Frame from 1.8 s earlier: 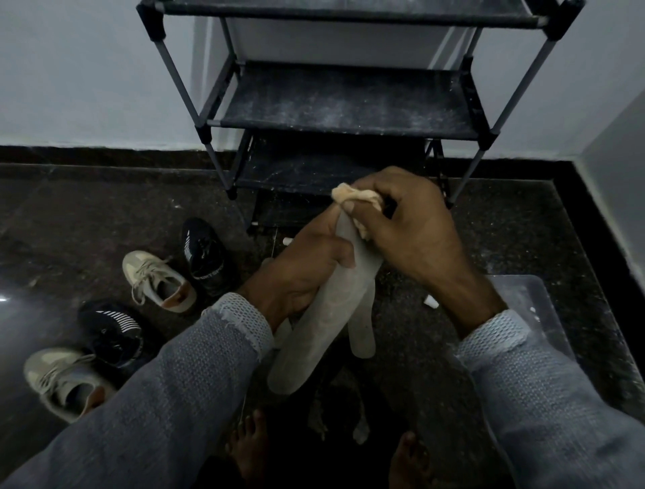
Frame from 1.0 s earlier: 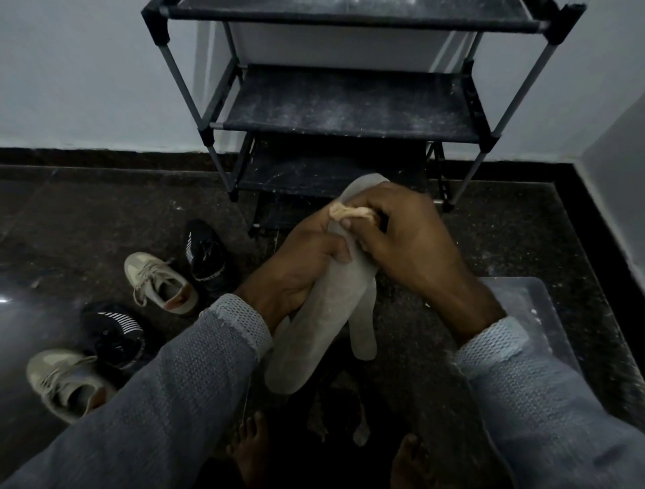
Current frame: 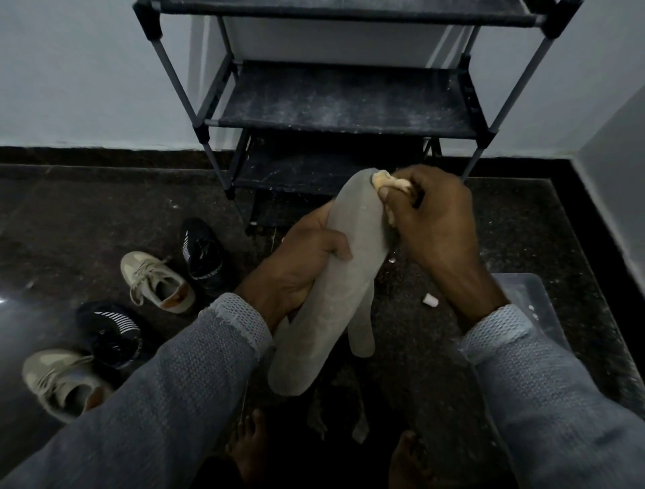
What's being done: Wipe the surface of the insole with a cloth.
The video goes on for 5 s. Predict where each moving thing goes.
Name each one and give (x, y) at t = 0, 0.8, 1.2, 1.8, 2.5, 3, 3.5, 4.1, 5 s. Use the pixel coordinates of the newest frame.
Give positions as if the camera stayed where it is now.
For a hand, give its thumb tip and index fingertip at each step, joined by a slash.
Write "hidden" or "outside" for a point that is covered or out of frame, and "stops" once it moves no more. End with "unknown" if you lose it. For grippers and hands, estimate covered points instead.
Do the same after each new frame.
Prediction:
grey insole: (336, 281) (332, 279) (333, 276) (329, 262) (337, 255) (348, 255) (343, 257) (336, 250) (333, 253)
small crumpled beige cloth: (391, 184) (364, 192) (371, 186) (380, 198) (357, 199) (378, 182) (355, 195) (365, 190) (364, 198)
left hand: (349, 252)/(370, 202) (352, 252)/(369, 207) (349, 248)/(366, 202) (336, 217)/(344, 188) (326, 190)/(354, 201) (336, 196)/(362, 200) (331, 196)/(357, 199) (318, 188)/(347, 199) (313, 184)/(344, 200)
right hand: (384, 181)/(383, 180) (355, 194)/(357, 195) (367, 188)/(366, 183) (368, 198)/(368, 192) (349, 202)/(350, 196) (373, 182)/(375, 175) (349, 195)/(349, 191) (355, 190)/(357, 190) (354, 193)/(355, 195)

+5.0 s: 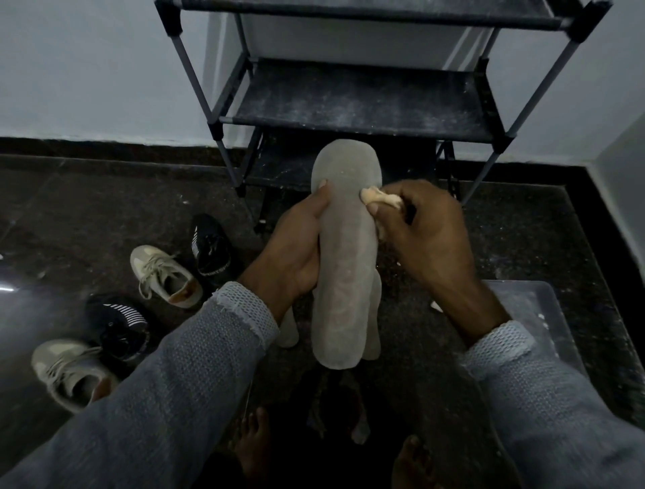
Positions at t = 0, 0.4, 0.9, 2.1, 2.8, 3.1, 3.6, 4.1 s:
grey insole: (347, 254) (349, 257) (342, 262) (347, 240) (338, 226) (331, 214) (333, 221) (337, 226)
small crumpled beige cloth: (381, 200) (380, 200) (362, 212) (396, 191) (363, 204) (340, 232) (364, 208) (373, 207)
left hand: (329, 185)/(359, 202) (332, 188)/(361, 206) (330, 190)/(360, 210) (327, 178)/(360, 191) (319, 175)/(361, 189) (311, 173)/(351, 186) (313, 174)/(359, 180) (318, 173)/(364, 181)
right hand: (371, 195)/(371, 197) (372, 197)/(373, 200) (352, 215)/(351, 209) (386, 188)/(387, 186) (352, 206)/(355, 209) (327, 238)/(328, 232) (350, 207)/(355, 214) (360, 201)/(365, 217)

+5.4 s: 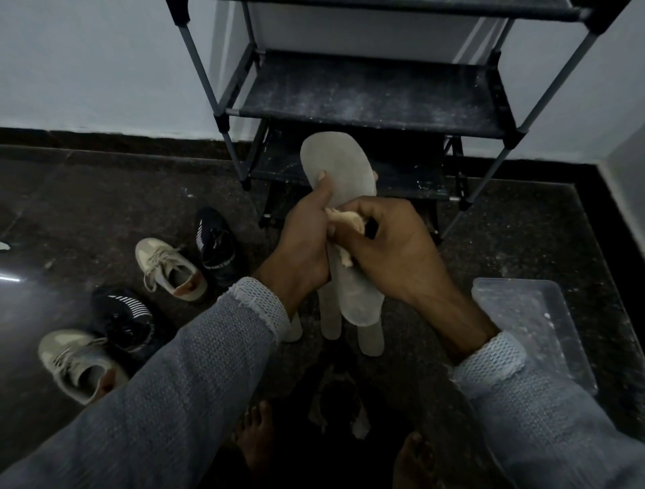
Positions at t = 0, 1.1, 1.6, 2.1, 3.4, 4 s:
grey insole: (347, 197) (350, 228) (349, 201) (357, 239) (347, 226) (359, 208)
small crumpled beige cloth: (346, 223) (373, 208) (350, 222) (368, 208) (380, 221) (394, 198)
left hand: (330, 173)/(369, 184) (331, 177)/(375, 189) (333, 178)/(374, 188) (343, 188)/(376, 201) (333, 174)/(371, 185) (341, 180)/(376, 195)
right hand: (328, 223)/(331, 231) (359, 203)/(364, 215) (333, 226)/(331, 221) (355, 205)/(355, 204) (368, 219)/(369, 223) (382, 194)/(382, 205)

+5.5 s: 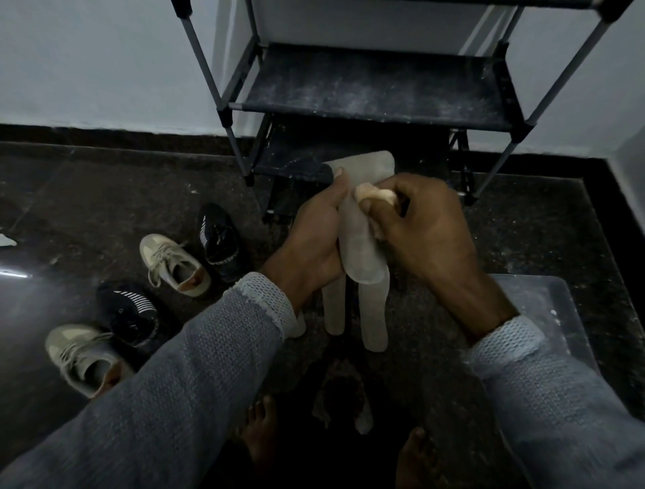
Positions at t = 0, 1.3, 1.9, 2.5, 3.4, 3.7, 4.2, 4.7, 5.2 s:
grey insole: (355, 214) (366, 208) (360, 186) (364, 205) (362, 195) (360, 190) (359, 187) (358, 197) (369, 208)
small crumpled beige cloth: (374, 196) (396, 187) (358, 215) (393, 194) (394, 190) (363, 223) (370, 209) (385, 194) (390, 192)
left hand: (341, 176)/(383, 191) (344, 175)/(382, 184) (343, 174)/(379, 186) (342, 173)/(382, 179) (348, 175)/(381, 185) (340, 174)/(378, 184) (340, 173)/(373, 183) (346, 177)/(378, 192) (354, 186)/(387, 201)
right hand: (364, 193)/(365, 200) (385, 182)/(389, 195) (340, 216)/(340, 217) (380, 189)/(383, 198) (382, 188)/(384, 199) (352, 228)/(351, 227) (359, 213)/(359, 212) (371, 195)/(373, 200) (378, 193)/(378, 194)

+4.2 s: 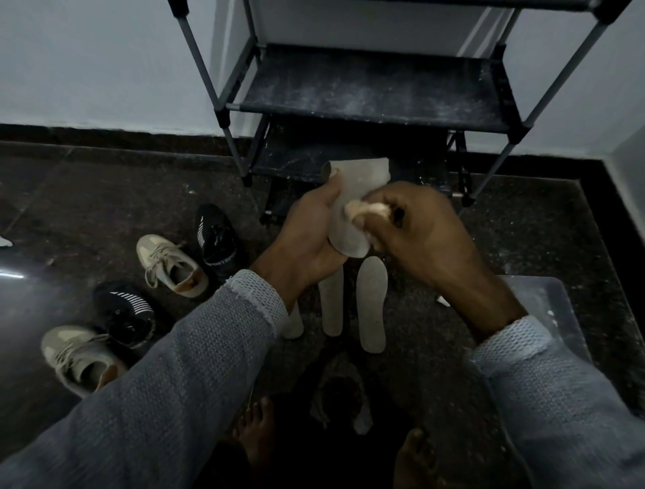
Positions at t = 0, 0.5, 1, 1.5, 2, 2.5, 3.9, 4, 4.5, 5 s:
grey insole: (356, 189) (356, 199) (366, 209) (364, 188) (352, 179) (345, 179) (344, 183) (344, 184) (360, 204) (368, 207)
small crumpled beige cloth: (367, 211) (382, 196) (387, 194) (369, 209) (350, 224) (367, 203) (350, 231) (357, 217) (378, 193) (393, 192)
left hand: (337, 175)/(370, 185) (343, 178)/(375, 193) (351, 188)/(385, 202) (346, 178)/(382, 193) (328, 164)/(365, 178) (318, 161)/(362, 171) (312, 167)/(362, 177) (313, 169)/(359, 178) (343, 182)/(380, 191) (351, 185)/(381, 191)
right hand: (356, 215)/(356, 214) (368, 197)/(370, 202) (375, 194)/(375, 195) (352, 211)/(354, 211) (334, 230)/(333, 226) (354, 203)/(360, 212) (339, 235)/(339, 231) (346, 220)/(348, 218) (370, 193)/(373, 198) (382, 189)/(384, 195)

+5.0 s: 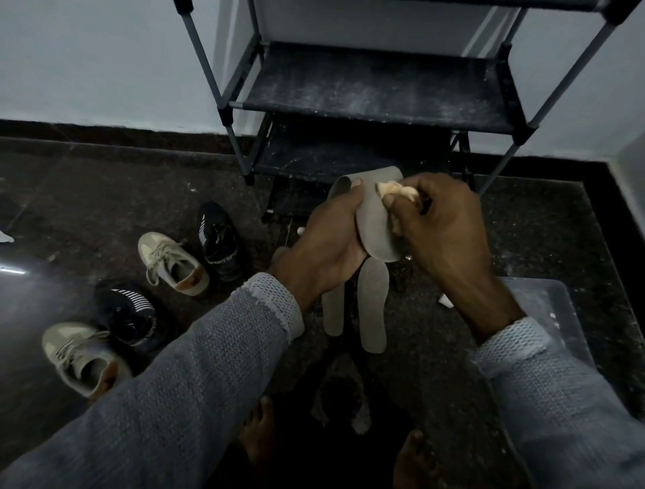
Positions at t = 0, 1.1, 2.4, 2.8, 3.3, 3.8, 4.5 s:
grey insole: (372, 207) (378, 206) (407, 239) (430, 257) (436, 262) (435, 286) (416, 307)
small crumpled beige cloth: (397, 193) (410, 194) (446, 245) (468, 263) (464, 269) (456, 296) (429, 320)
left hand: (354, 184)/(384, 192) (361, 188)/(384, 193) (384, 208)/(374, 182) (408, 239)/(392, 204) (423, 250)/(410, 222) (417, 277)/(413, 252) (400, 296)/(396, 283)
right hand: (386, 189)/(388, 196) (401, 187)/(401, 199) (434, 240)/(437, 243) (451, 258)/(460, 268) (453, 260)/(456, 278) (450, 286)/(448, 303) (429, 316)/(428, 319)

